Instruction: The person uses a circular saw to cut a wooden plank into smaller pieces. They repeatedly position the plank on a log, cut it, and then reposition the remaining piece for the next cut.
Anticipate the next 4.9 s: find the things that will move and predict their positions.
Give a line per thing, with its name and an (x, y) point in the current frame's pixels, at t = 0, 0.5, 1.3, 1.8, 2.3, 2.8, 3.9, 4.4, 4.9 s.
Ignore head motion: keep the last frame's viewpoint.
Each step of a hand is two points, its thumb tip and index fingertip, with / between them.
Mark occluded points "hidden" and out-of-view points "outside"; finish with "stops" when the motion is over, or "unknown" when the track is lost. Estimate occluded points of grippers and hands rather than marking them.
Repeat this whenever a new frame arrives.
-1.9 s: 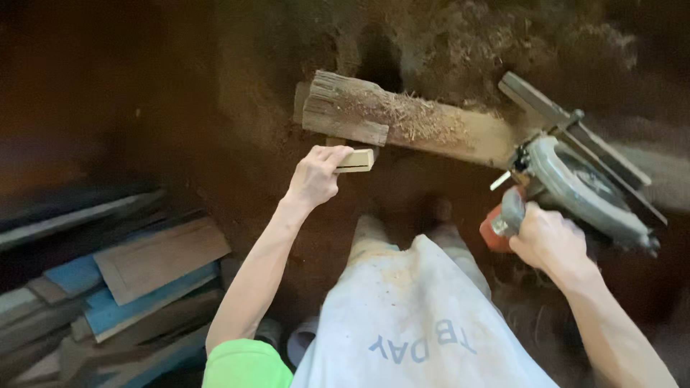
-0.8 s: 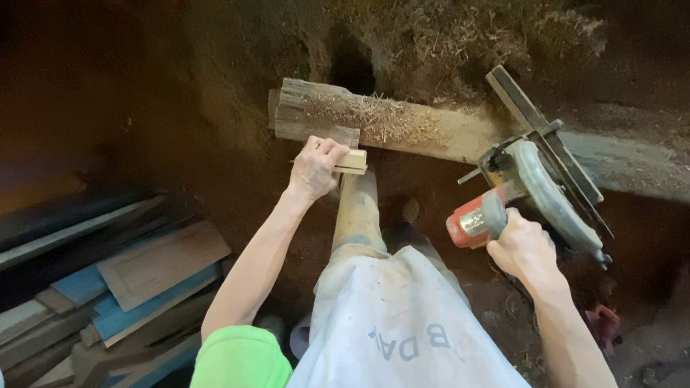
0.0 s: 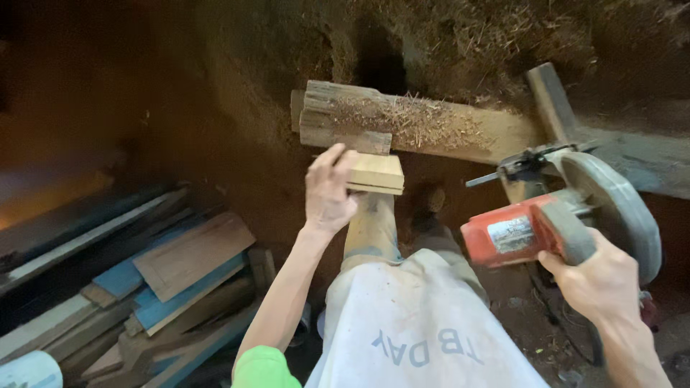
red and silver circular saw: (571, 210) (437, 232) (406, 212) (399, 210) (420, 195) (434, 197) (377, 241) (376, 247) (374, 235)
pale wooden plank: (374, 174) (349, 161) stops
left hand: (353, 190)/(350, 158) (362, 225)/(341, 198) (349, 206)/(330, 182) (343, 205)/(321, 178) (322, 211)/(311, 191) (321, 216)/(314, 201) (321, 215)/(310, 196) (318, 214)/(310, 197) (317, 206)/(311, 200)
right hand: (540, 256)/(560, 235) (461, 328)/(442, 281) (438, 301)/(418, 260) (423, 291)/(404, 255) (461, 272)/(451, 233) (473, 269)/(468, 236) (372, 307)/(364, 282) (366, 311)/(359, 281) (358, 307)/(352, 274)

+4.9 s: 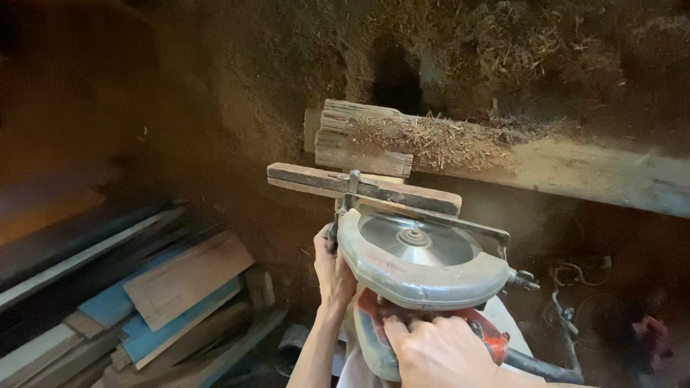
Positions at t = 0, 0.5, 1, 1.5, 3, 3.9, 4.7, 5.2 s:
red and silver circular saw: (415, 269) (412, 267) (409, 265) (407, 266) (347, 253) (466, 290) (386, 288) (373, 287)
left hand: (348, 234)/(339, 226) (347, 235)/(334, 227) (344, 234)/(329, 226) (345, 235)/(326, 227) (279, 247)/(247, 236) (341, 272)/(328, 252) (334, 260)/(315, 239) (323, 258)/(305, 246)
right hand: (409, 356)/(397, 316) (405, 356)/(393, 313) (400, 357)/(394, 320) (400, 364)/(391, 320) (375, 357)/(355, 324) (470, 380)/(469, 341) outside/(373, 348) (369, 387)/(356, 343)

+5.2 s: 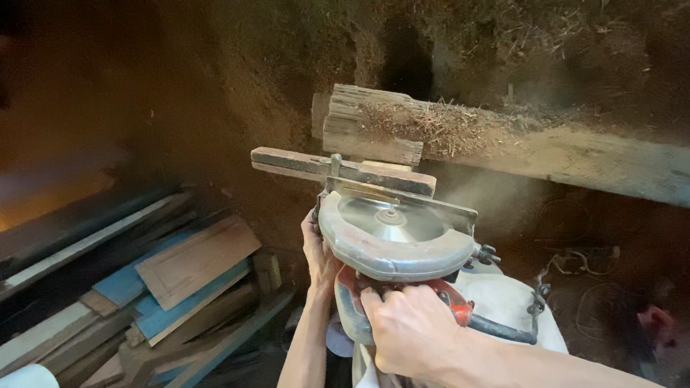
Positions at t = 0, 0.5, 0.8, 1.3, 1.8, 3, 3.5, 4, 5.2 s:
red and silver circular saw: (390, 246) (391, 243) (387, 240) (358, 228) (521, 353) outside stops
pale wooden plank: (388, 167) (388, 167) (388, 167) (388, 167) (388, 167) (446, 252) (433, 294) (523, 298) (372, 154)
left hand: (339, 220)/(322, 208) (344, 216)/(326, 205) (342, 212)/(326, 202) (303, 206)/(287, 196) (362, 259)/(330, 226) (450, 260)/(432, 240) (350, 332)/(316, 302) (454, 302)/(434, 273) (366, 181)/(338, 157)
right hand: (385, 336)/(373, 295) (372, 339)/(374, 298) (372, 326)/(368, 296) (363, 301)/(354, 279) (538, 366)/(521, 318) (609, 217)/(641, 197) (486, 284)/(495, 254) (489, 278)/(504, 275) (484, 199)/(470, 193)

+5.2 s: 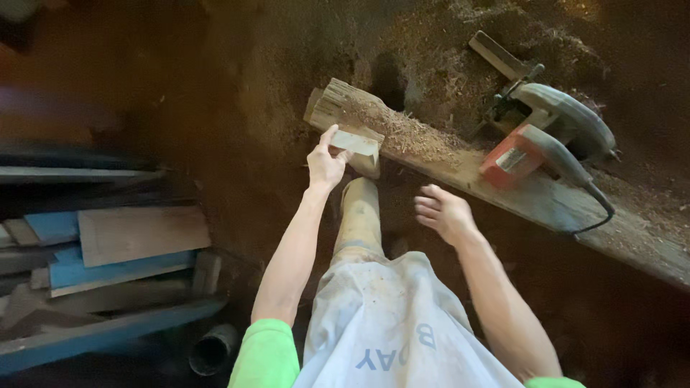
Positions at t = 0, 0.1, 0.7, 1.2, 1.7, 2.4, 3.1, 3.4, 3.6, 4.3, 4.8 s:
red and silver circular saw: (541, 129) (541, 129) (533, 121) (497, 97) (385, 133) (365, 115) (372, 116) (371, 129) (367, 131) (363, 128) (327, 128)
pale wooden plank: (357, 148) (356, 147) (336, 100) stops
left hand: (351, 153)/(335, 127) (350, 154)/(335, 127) (337, 186)/(325, 167) (336, 183)/(332, 172) (344, 164)/(327, 150) (330, 155)/(321, 138) (325, 152)/(310, 143) (321, 149)/(306, 147) (320, 151)/(306, 148) (315, 147)/(302, 149) (276, 146)/(261, 143)
right hand: (435, 186)/(426, 189) (465, 187)/(465, 185) (540, 181)/(554, 152) (508, 173)/(508, 150) (396, 202)/(387, 180) (385, 182)/(370, 164) (372, 182)/(364, 164) (356, 183)/(358, 171) (353, 181)/(354, 169) (347, 183)/(348, 171) (316, 170)/(317, 155)

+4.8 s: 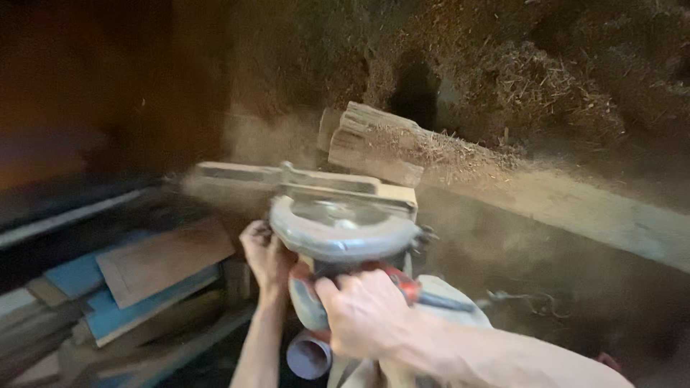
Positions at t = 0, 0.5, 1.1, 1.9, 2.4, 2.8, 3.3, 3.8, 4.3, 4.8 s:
red and silver circular saw: (340, 239) (496, 261) (427, 284) (369, 282) (359, 277) (354, 269) (356, 261) (334, 248) (407, 284) (595, 352)
pale wooden plank: (397, 197) (397, 197) (397, 197) (397, 197) (397, 197) (397, 197) (397, 197) (397, 197) (379, 193) (363, 190)
left hand: (281, 228)/(263, 222) (295, 268)/(281, 250) (332, 262)/(321, 243) (315, 249)/(306, 231) (305, 245)/(295, 237) (309, 246)/(295, 235) (313, 238)/(302, 228) (278, 236)/(265, 230) (309, 266)/(301, 243) (385, 190)/(358, 201)
right hand: (334, 329)/(332, 300) (502, 349)/(513, 317) (428, 371)/(418, 327) (353, 370)/(353, 337) (343, 360)/(342, 331) (338, 359)/(336, 328) (336, 347)/(336, 318) (343, 330)/(332, 305) (459, 384)/(435, 337) outside/(594, 386)

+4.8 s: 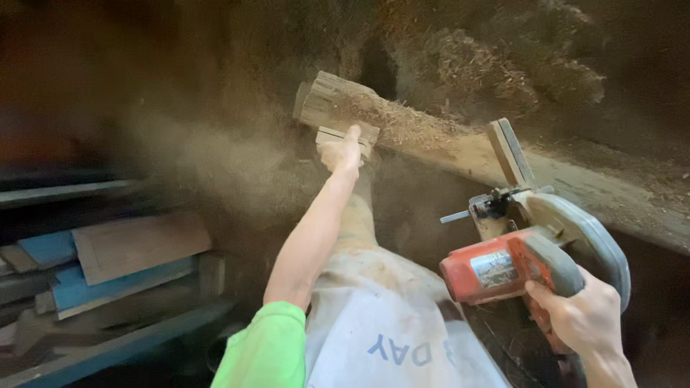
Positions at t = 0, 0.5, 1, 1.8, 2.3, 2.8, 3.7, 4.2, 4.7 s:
red and silver circular saw: (534, 237) (549, 259) (547, 266) (414, 200) (384, 184) (385, 170) (397, 157) (383, 163) (377, 190)
pale wooden plank: (340, 141) (379, 171) (375, 176) (325, 144) stops
left hand: (357, 126)/(334, 148) (360, 175)/(372, 154) (345, 166)/(366, 162) (318, 166)/(311, 142) (346, 177)/(323, 162) (338, 171)/(318, 149) (350, 160)/(333, 137) (343, 167)/(322, 148) (321, 179)/(312, 166)
right hand: (528, 283)/(537, 271) (539, 302)/(548, 286) (529, 316)/(543, 292) (408, 271)/(406, 233) (393, 243)/(389, 217) (405, 223)/(400, 204) (425, 210)/(430, 198) (398, 219)/(400, 201) (368, 233)/(361, 213)

